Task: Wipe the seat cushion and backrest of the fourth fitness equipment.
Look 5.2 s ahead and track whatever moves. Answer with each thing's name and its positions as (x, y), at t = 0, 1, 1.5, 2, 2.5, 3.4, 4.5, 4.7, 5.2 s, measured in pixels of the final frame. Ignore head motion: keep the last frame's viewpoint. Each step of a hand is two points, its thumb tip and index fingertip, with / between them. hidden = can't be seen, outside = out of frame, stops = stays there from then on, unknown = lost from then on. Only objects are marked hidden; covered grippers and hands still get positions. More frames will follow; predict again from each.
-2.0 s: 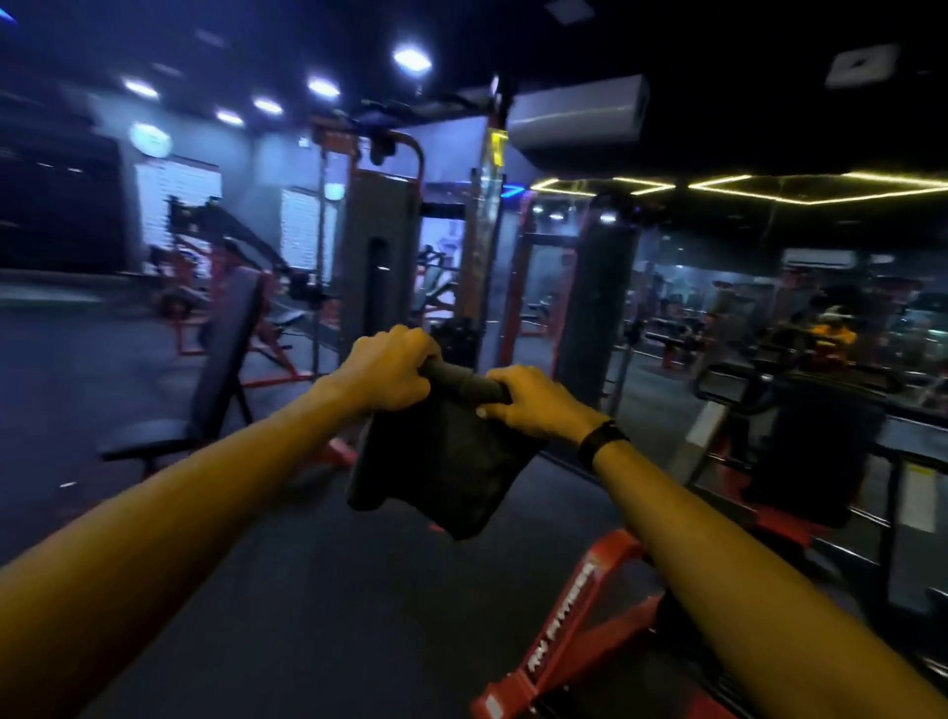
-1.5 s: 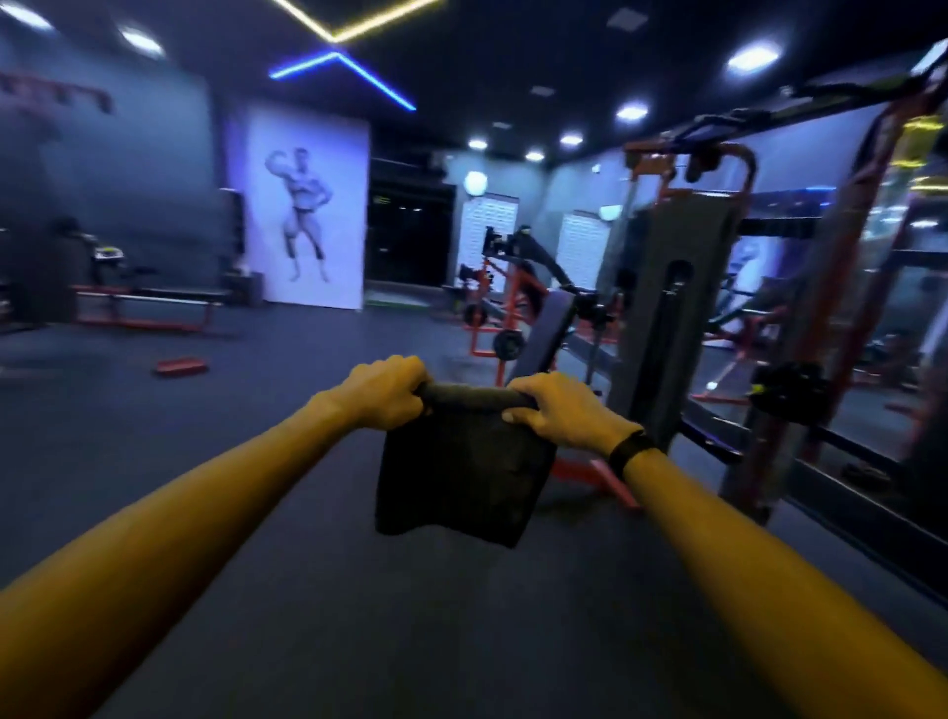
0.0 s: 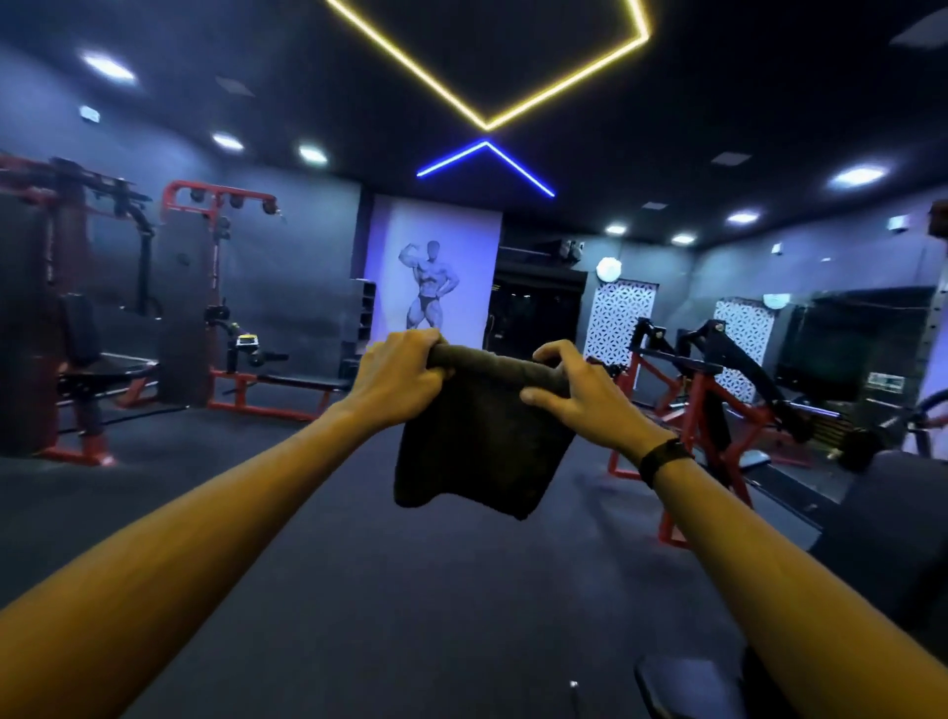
dark gray cleaning cloth: (483, 430) (515, 393) (524, 371) (538, 355) (525, 362) (526, 346) (540, 353) (549, 350) (559, 354)
left hand: (445, 363)/(444, 359) (497, 366)/(489, 366) (510, 353)/(506, 353) (526, 342)/(523, 342) (513, 350)/(509, 351) (518, 340)/(515, 339) (535, 345)/(533, 345) (545, 343)/(542, 342) (554, 346)/(552, 345)
right hand: (521, 395)/(534, 361) (538, 374)/(545, 377) (541, 359)/(547, 362) (553, 345)/(556, 345) (536, 351)/(539, 352) (536, 340)/(539, 340) (549, 347)/(550, 347) (558, 346)/(559, 346) (568, 349)/(569, 349)

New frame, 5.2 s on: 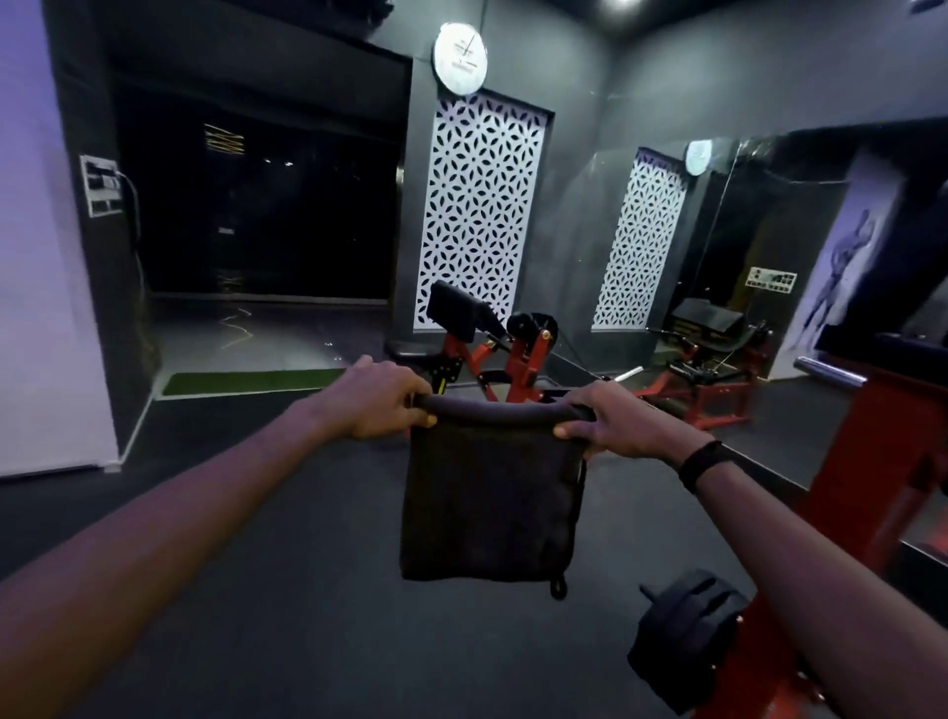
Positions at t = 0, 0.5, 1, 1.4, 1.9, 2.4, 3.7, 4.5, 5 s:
dark gray cleaning cloth: (493, 491) (548, 353) (597, 338) (618, 326) (654, 304) (698, 333) (872, 367) outside outside
left hand: (435, 414)/(420, 414) (513, 326)/(502, 329) (571, 311)/(560, 314) (598, 300)/(590, 304) (639, 288)/(633, 291) (687, 315)/(681, 316) (872, 350)/(867, 351) outside outside
right hand: (559, 431)/(565, 430) (586, 334)/(593, 338) (631, 320)/(631, 322) (648, 308)/(652, 311) (682, 299)/(682, 297) (729, 326)/(730, 328) (909, 364)/(911, 365) outside outside

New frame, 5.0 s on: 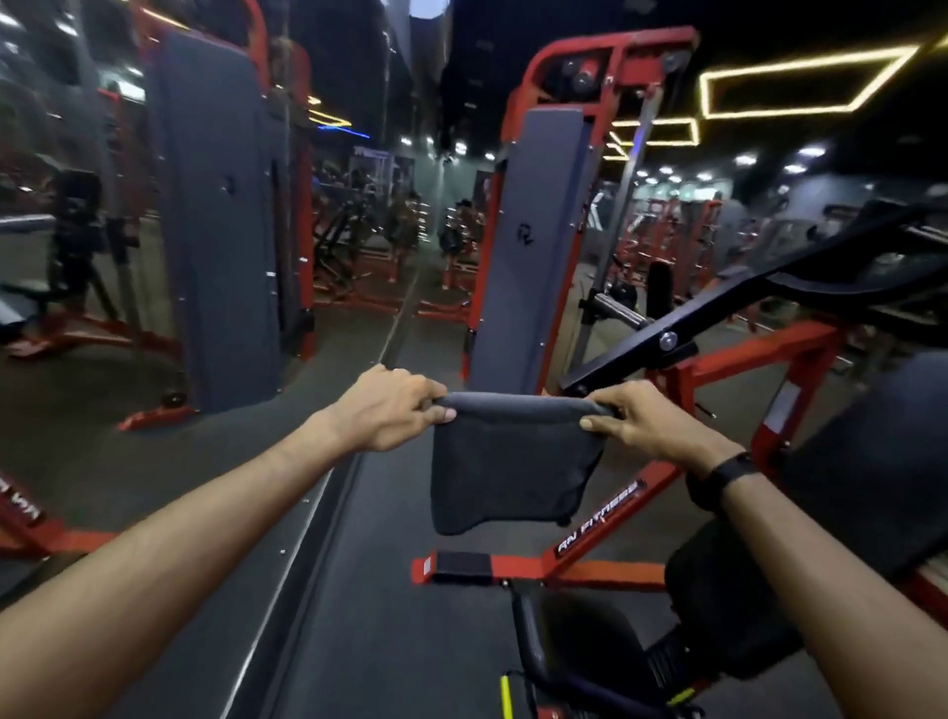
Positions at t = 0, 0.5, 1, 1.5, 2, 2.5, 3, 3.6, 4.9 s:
dark gray cleaning cloth: (514, 460) (595, 429) (680, 372) (734, 387) (771, 382) (819, 382) (901, 381) outside outside
left hand: (456, 405)/(422, 414) (557, 373)/(532, 374) (655, 333)/(641, 333) (713, 352)/(707, 354) (762, 353)/(766, 353) (818, 351)/(823, 347) (897, 344)/(893, 344) (908, 329)/(925, 334) (922, 390)/outside
right hand: (583, 421)/(606, 431) (655, 394)/(655, 397) (741, 360)/(741, 363) (792, 380)/(783, 379) (835, 376)/(828, 372) (895, 370)/(888, 362) (945, 355)/outside (913, 351)/outside outside

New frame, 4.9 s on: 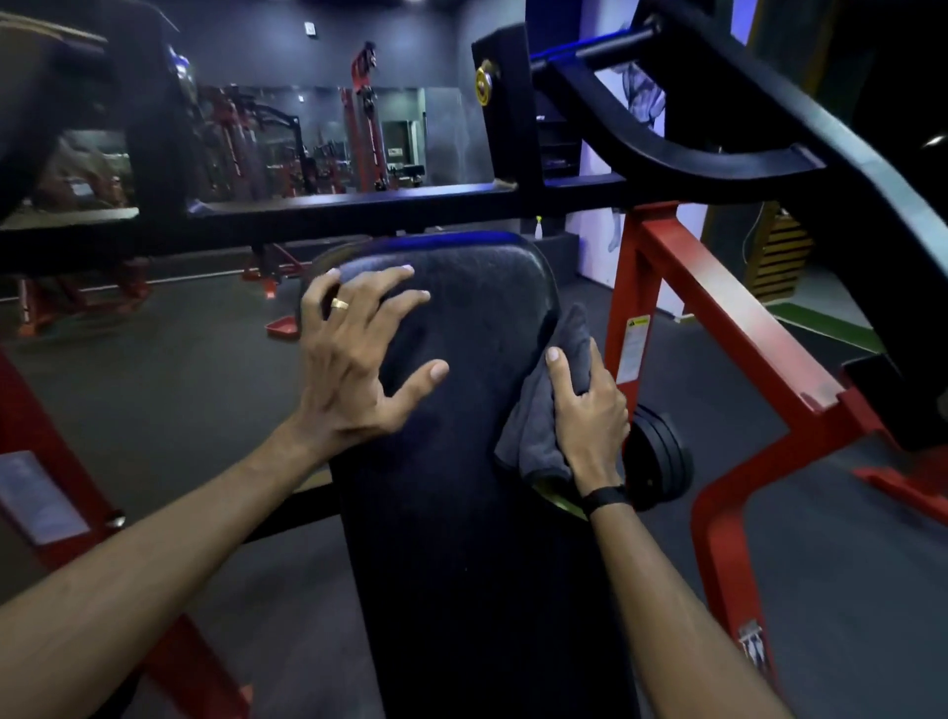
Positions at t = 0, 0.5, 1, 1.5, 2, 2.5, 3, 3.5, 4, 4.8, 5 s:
dark gray cleaning cloth: (548, 418) (586, 575) (537, 316) (570, 503) (534, 405) (506, 305) (563, 372) (499, 401) (389, 290) (418, 590) (397, 551)
left hand: (444, 348)/(416, 293) (443, 381)/(406, 312) (399, 350)/(344, 287) (397, 351)/(345, 288) (394, 353)/(347, 291) (378, 350)/(332, 290) (378, 352)/(322, 290) (371, 357)/(311, 292) (332, 348)/(276, 299) (344, 585)/(305, 507) (267, 486)/(220, 425)
right hand: (555, 349)/(589, 333) (598, 509)/(609, 482) (507, 251)/(535, 231) (524, 436)/(548, 407) (451, 398)/(502, 337) (461, 243)/(492, 226) (532, 306)/(556, 289) (451, 373)/(466, 341) (299, 260)/(323, 239) (324, 608)/(330, 575) (308, 540)/(316, 514)

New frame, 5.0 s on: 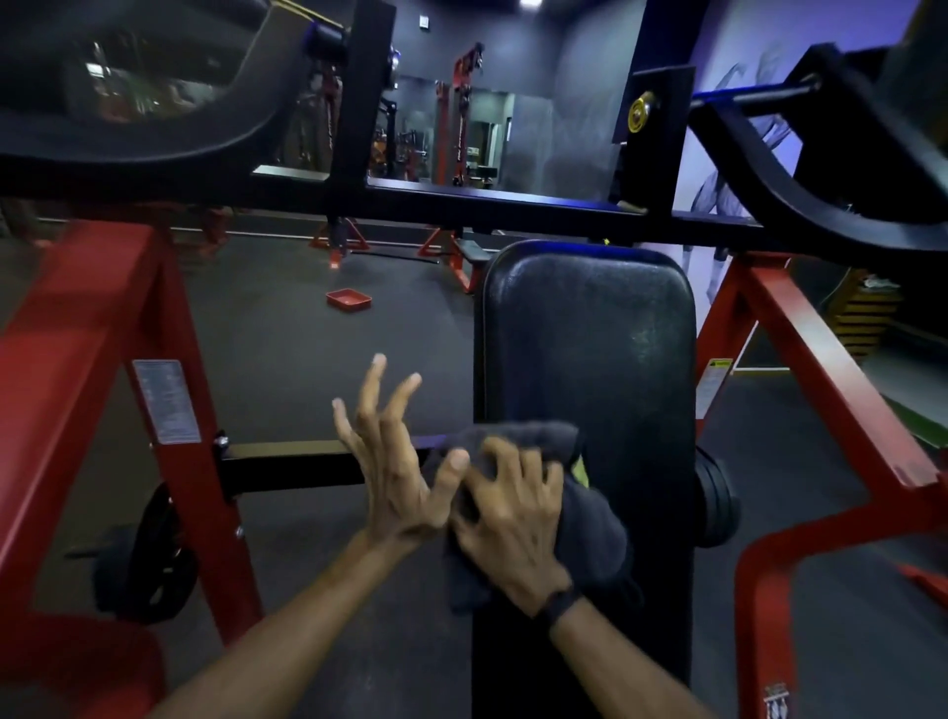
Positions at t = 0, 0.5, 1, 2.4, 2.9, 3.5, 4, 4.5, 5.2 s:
dark gray cleaning cloth: (530, 511) (529, 467) (535, 474) (680, 358) (681, 326) (683, 494) (684, 357) (678, 522) (687, 343)
left hand: (463, 427)/(416, 370) (412, 405)/(378, 364) (439, 398)/(408, 347) (552, 312)/(501, 255) (568, 331)/(547, 265) (606, 387)/(607, 316) (602, 382)/(610, 314) (614, 424)/(635, 349) (613, 411)/(624, 335)
right hand: (454, 484)/(464, 464) (456, 468)/(465, 449) (458, 450)/(472, 436) (669, 300)/(689, 297) (659, 279)/(680, 268) (683, 454)/(702, 447) (670, 326)/(689, 319) (668, 481)/(686, 469) (671, 299)/(687, 296)

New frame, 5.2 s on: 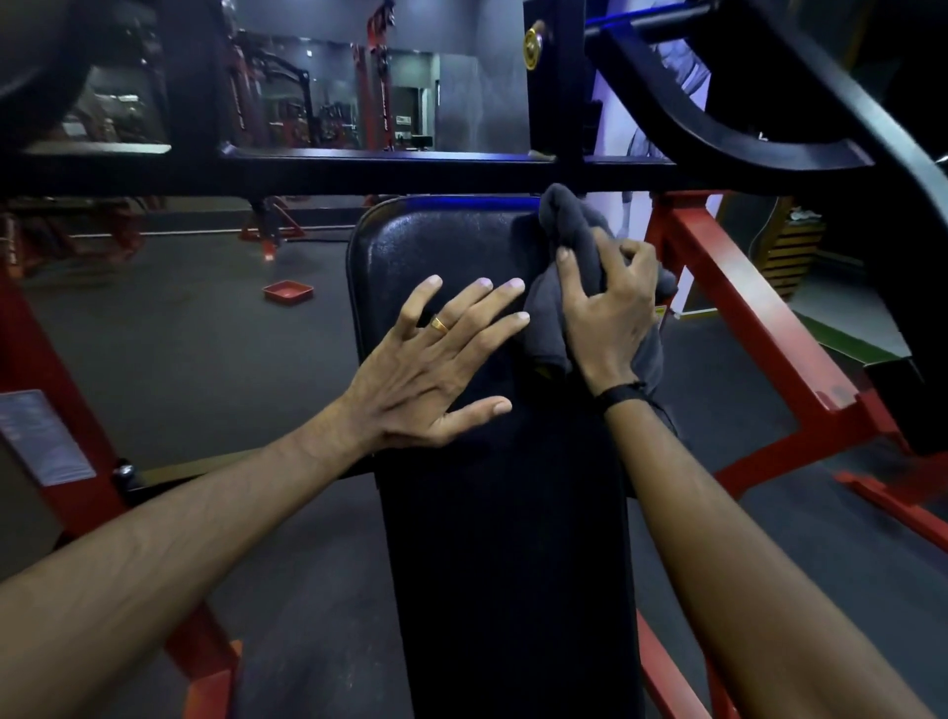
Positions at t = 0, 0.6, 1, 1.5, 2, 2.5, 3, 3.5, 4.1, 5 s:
dark gray cleaning cloth: (592, 297) (600, 464) (596, 375) (595, 393) (597, 555) (506, 269) (583, 315) (456, 339) (492, 619) (527, 532)
left hand: (510, 385)/(514, 297) (510, 387)/(517, 297) (510, 384)/(513, 292) (509, 383)/(510, 290) (509, 386)/(506, 292) (482, 355)/(434, 257) (459, 346)/(420, 259) (380, 331)/(339, 283) (446, 507)/(413, 432) (524, 459)/(513, 372)
right hand: (569, 250)/(588, 245) (582, 431)/(606, 413) (565, 320)/(582, 303) (567, 353)/(586, 339) (580, 515)/(602, 489) (446, 222)/(473, 199) (556, 249)/(580, 236) (400, 320)/(418, 280) (422, 599)/(423, 562) (502, 493)/(522, 464)

